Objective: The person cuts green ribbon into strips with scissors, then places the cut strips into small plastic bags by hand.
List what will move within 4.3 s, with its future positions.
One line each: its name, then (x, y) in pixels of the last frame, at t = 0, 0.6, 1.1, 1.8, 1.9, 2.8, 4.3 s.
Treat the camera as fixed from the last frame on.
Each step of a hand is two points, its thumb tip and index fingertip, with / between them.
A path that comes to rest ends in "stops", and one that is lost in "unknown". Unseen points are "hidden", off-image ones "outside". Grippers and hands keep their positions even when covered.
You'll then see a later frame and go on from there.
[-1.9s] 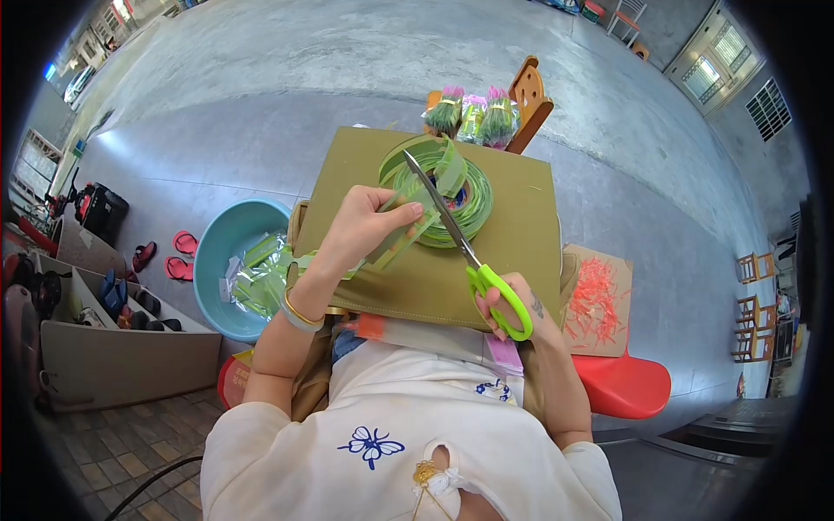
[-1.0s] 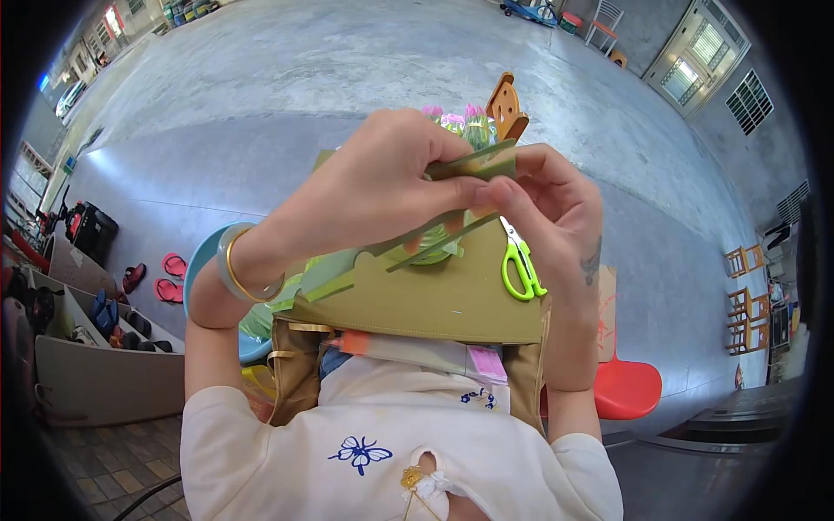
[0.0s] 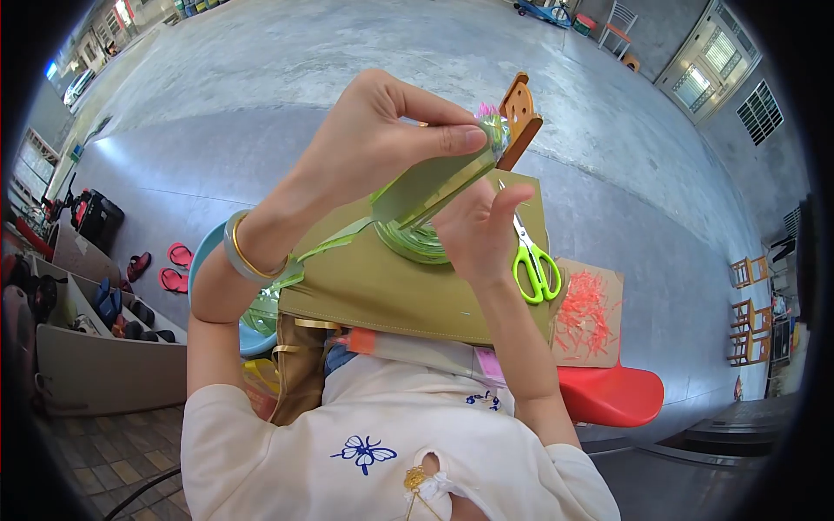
green ribbon strip: (430, 186) (536, 172) (497, 182) (451, 177) (453, 177) (520, 192) (493, 193)
left hand: (477, 142)/(477, 136) (367, 230)/(378, 249) (339, 209)/(335, 209) (511, 111)/(494, 116) (511, 106)/(488, 105) outside (543, 136)/(529, 139)
right hand: (499, 174)/(437, 128) (649, 137)/(641, 114) (572, 160)/(557, 146) (461, 133)/(428, 129) (468, 131)/(445, 127) (549, 156)/(545, 146) (548, 140)/(481, 129)

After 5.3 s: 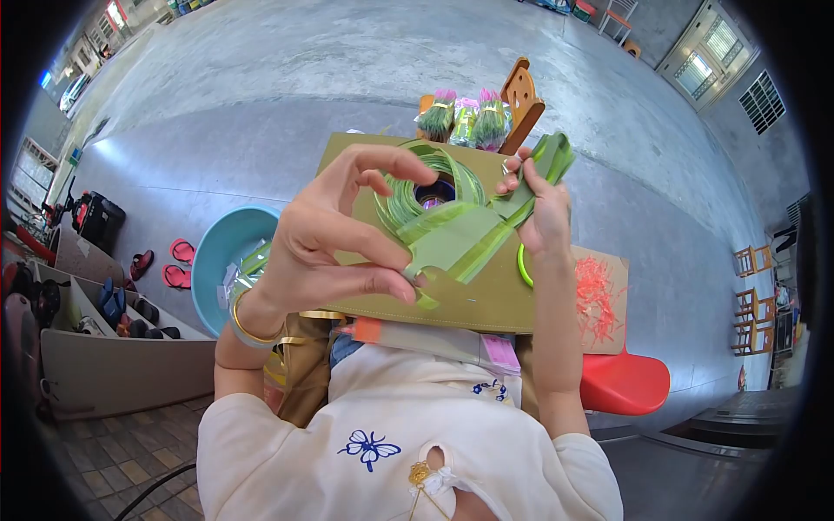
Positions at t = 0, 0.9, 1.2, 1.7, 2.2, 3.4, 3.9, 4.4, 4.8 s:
green ribbon strip: (502, 215) (450, 242) (464, 247) (450, 253) (432, 222) (495, 208) (492, 220) (487, 228) (493, 231)
left hand: (412, 287)/(410, 271) (447, 195)/(456, 177) (439, 208)/(454, 188) (434, 210)/(443, 206) (439, 191)/(436, 190) (422, 207)/(430, 188) (446, 256)/(460, 248) (456, 274)/(474, 266) (452, 274)/(464, 268)
right hand: (530, 159)/(519, 152) (432, 259)/(411, 250) (452, 253)/(419, 253) (429, 251)/(406, 251) (454, 243)/(449, 199) (501, 192)/(474, 181) (506, 193)/(472, 178) (493, 204)/(459, 190) (500, 206)/(457, 189)

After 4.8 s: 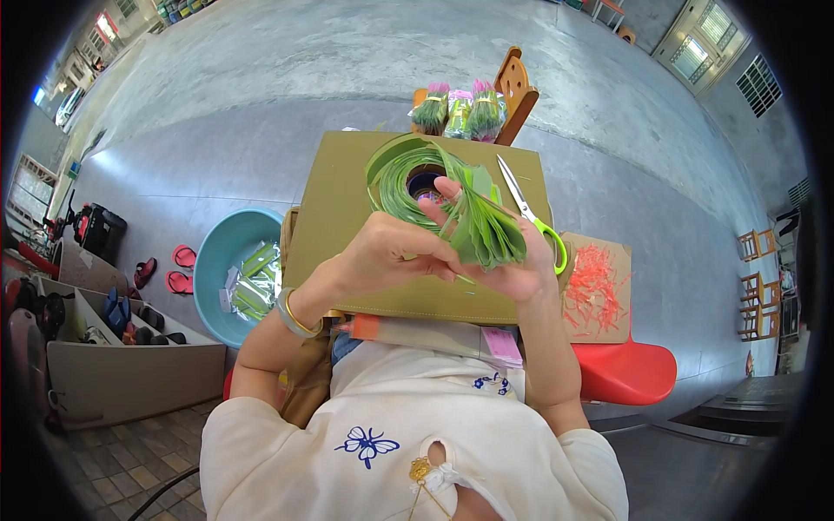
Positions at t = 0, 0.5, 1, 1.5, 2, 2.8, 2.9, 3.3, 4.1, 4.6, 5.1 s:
green ribbon strip: (483, 221) (484, 207) (499, 190) (460, 208) (450, 210) (449, 234) (450, 234) (441, 229) (505, 181) (492, 221) (472, 159)
small clear plastic bag: hidden hidden hidden hidden hidden hidden hidden hidden hidden (340, 87) (446, 163)
left hand: (444, 267)/(455, 261) (450, 236)/(449, 238) (453, 229)/(449, 216) (430, 202)/(420, 159) (423, 194)/(424, 177) (421, 201)/(433, 183) (422, 197)/(434, 180) (426, 192)/(432, 177) (420, 351)/(411, 343) (333, 111)/(347, 131) (398, 211)/(419, 160)
right hand: (490, 196)/(446, 180) (501, 185)/(469, 168) (499, 178)/(480, 170) (456, 217)/(432, 217) (447, 222)/(422, 226) (450, 235)/(430, 251) (449, 233)/(429, 253) (441, 233)/(434, 251) (508, 191)/(489, 207) (500, 234)/(463, 227) (476, 167)/(452, 173)

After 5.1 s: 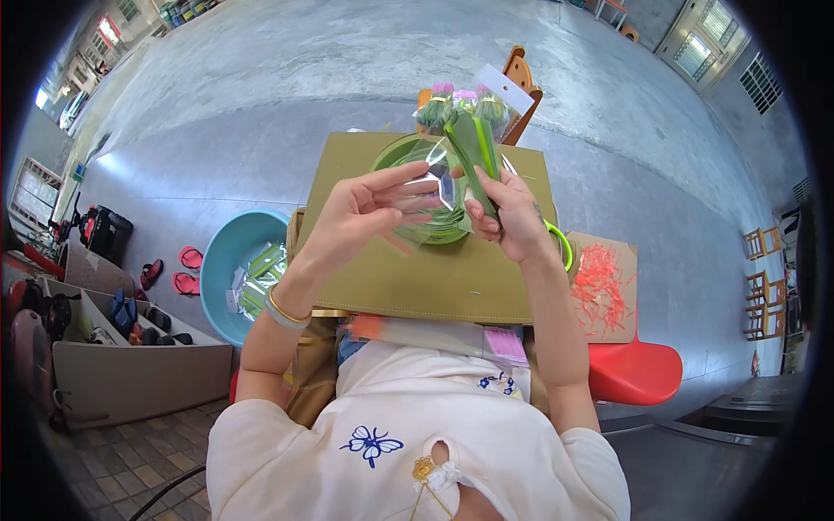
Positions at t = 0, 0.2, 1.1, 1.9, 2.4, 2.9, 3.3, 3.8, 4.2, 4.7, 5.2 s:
green ribbon strip: (476, 159) (478, 159) (455, 196) (427, 217) (432, 221) (442, 193) (439, 184) (424, 196) (418, 186) (407, 179) (410, 177)
small clear plastic bag: (450, 163) (437, 153) (402, 167) (401, 155) (415, 169) (427, 158) (433, 161) (413, 180) stops
left hand: (402, 211)/(423, 160) (396, 200)/(416, 159) (401, 179)/(408, 153) (393, 166)/(396, 138) (421, 210)/(456, 192) (412, 205)/(442, 190) (412, 214)/(441, 205) (427, 223)/(443, 208) (438, 238)/(442, 192) (422, 234)/(399, 194) (416, 233)/(389, 193)
right hand: (479, 166)/(456, 173) (482, 165)/(458, 168) (461, 208)/(443, 225) (431, 226)/(424, 244) (445, 222)/(437, 239) (438, 203)/(431, 217) (443, 209)/(427, 225) (453, 238)/(455, 221) (444, 234)/(443, 209) (447, 243)/(446, 229) (490, 244)/(498, 237)

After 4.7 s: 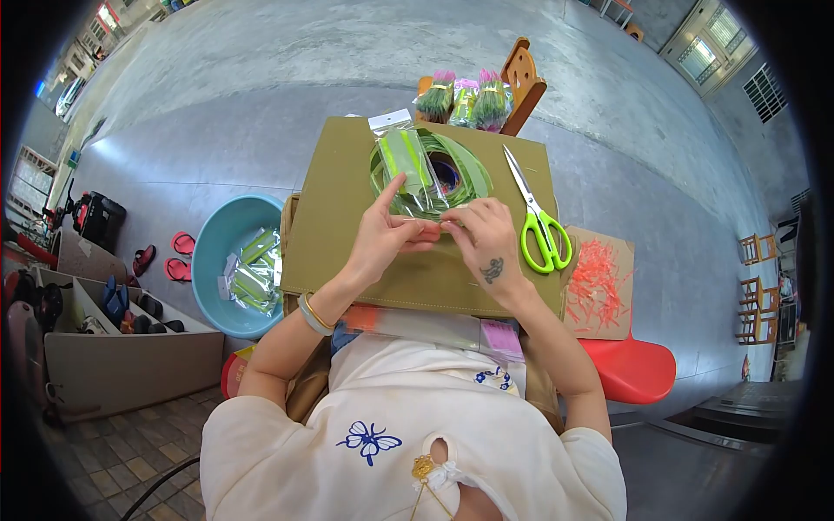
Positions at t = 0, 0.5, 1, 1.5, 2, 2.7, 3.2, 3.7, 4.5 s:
green ribbon strip: (408, 165) (411, 164) (408, 174) (413, 175) (433, 199) (426, 204) (422, 201) (419, 205) hidden
small clear plastic bag: (408, 167) (410, 169) (409, 181) (414, 178) (433, 196) (425, 195) (422, 192) (418, 190) hidden
left hand: (421, 223)/(399, 181) (415, 222)/(388, 180) (386, 228)/(367, 183) (409, 221)/(424, 211) (421, 254)/(418, 249) (416, 247)/(408, 255) (416, 248)/(411, 257) (415, 249)/(420, 253) (359, 199)/(366, 168)
right hand: (447, 233)/(447, 219) (492, 236)/(501, 229) (567, 291)/(575, 291) (539, 217)/(543, 204) (454, 253)/(457, 245) (445, 250)/(448, 253) (454, 235)/(452, 237) (448, 234)/(461, 238) (529, 232)/(539, 217)

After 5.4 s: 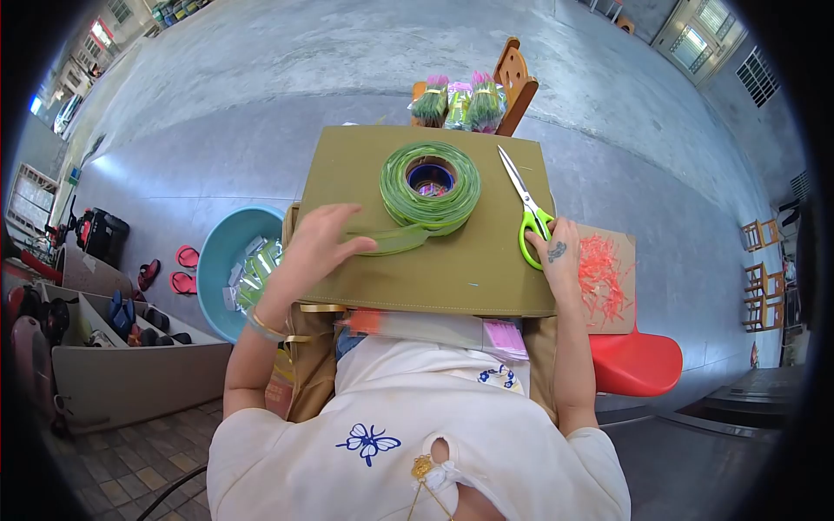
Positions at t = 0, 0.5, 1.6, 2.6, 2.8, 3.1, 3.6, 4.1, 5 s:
green-handled scissors: (530, 210) (530, 210) (537, 204) (442, 251) (442, 251) (453, 241) (525, 205) (533, 210) (533, 210)
green ribbon strip: hidden (293, 253) (301, 279) (369, 224) (368, 223) (347, 229) (106, 247) (539, 117) (450, 188)
left hand: (367, 239)/(356, 209) (223, 285)/(216, 268) (396, 265)/(385, 250) (391, 195)/(392, 203) (390, 194)/(391, 204) (372, 203)/(367, 213) (85, 185)/(101, 170) (553, 90)/(536, 99) (494, 136)/(503, 124)
right hand: (533, 236)/(552, 228) (532, 236)/(552, 230) (575, 229)/(520, 252) (457, 270)/(445, 294) (450, 272)/(452, 295) (452, 266)/(460, 280) (532, 231)/(547, 222) (575, 84)/(558, 74) (479, 146)/(455, 133)

